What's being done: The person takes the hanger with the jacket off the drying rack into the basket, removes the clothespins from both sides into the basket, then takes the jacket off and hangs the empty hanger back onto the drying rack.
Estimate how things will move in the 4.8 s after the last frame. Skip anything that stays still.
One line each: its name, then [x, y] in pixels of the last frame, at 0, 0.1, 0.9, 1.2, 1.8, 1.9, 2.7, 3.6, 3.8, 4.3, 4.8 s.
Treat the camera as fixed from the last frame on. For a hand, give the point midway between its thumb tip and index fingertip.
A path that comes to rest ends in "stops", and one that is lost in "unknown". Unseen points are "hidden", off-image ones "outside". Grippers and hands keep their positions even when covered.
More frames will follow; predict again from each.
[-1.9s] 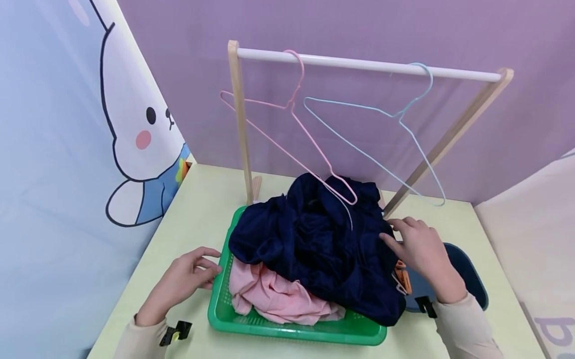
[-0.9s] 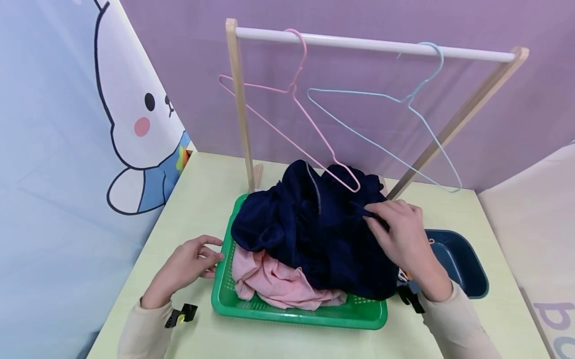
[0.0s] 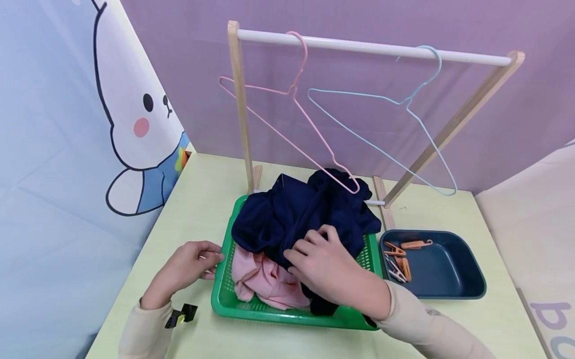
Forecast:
navy blue jacket: [307, 221] [308, 221] [309, 235] stops
right hand: [286, 262] [287, 269] [346, 216] [360, 200] [358, 193] [359, 193] [334, 259] [374, 207] [371, 198] [360, 193] [366, 213]

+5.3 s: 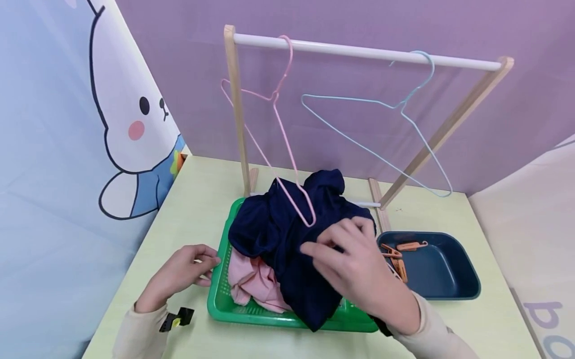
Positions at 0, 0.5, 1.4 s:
right hand: [307, 249] [300, 263] [343, 204]

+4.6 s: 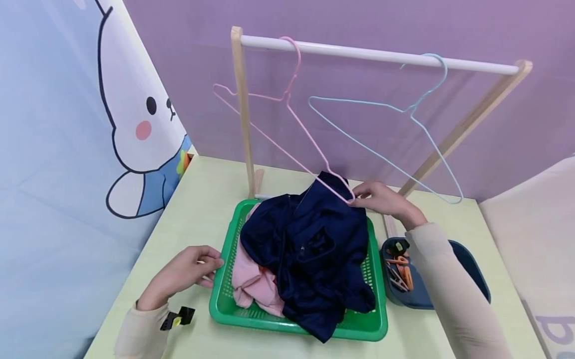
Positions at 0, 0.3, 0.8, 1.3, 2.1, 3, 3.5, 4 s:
navy blue jacket: [311, 253] [311, 256] [300, 260] stops
right hand: [349, 205] [345, 220] [328, 253] [325, 252] [339, 196] [349, 187] [376, 220] [361, 289]

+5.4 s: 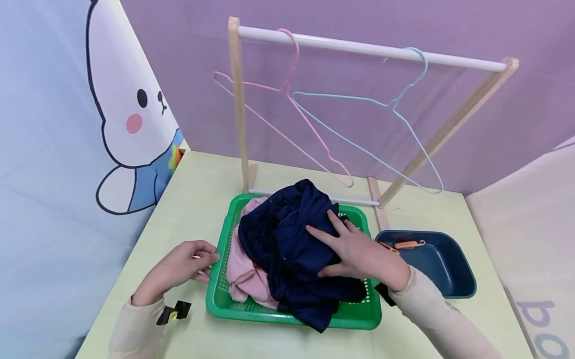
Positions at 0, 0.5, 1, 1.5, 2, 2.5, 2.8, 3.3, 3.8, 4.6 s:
navy blue jacket: [296, 249] [290, 256] [289, 263] [284, 254] [286, 253] [288, 251] [291, 254] [295, 257] [292, 263] hidden
right hand: [311, 251] [292, 264] [281, 266] [292, 280] [289, 277] [287, 269] [286, 247] [280, 226] [278, 267] unknown

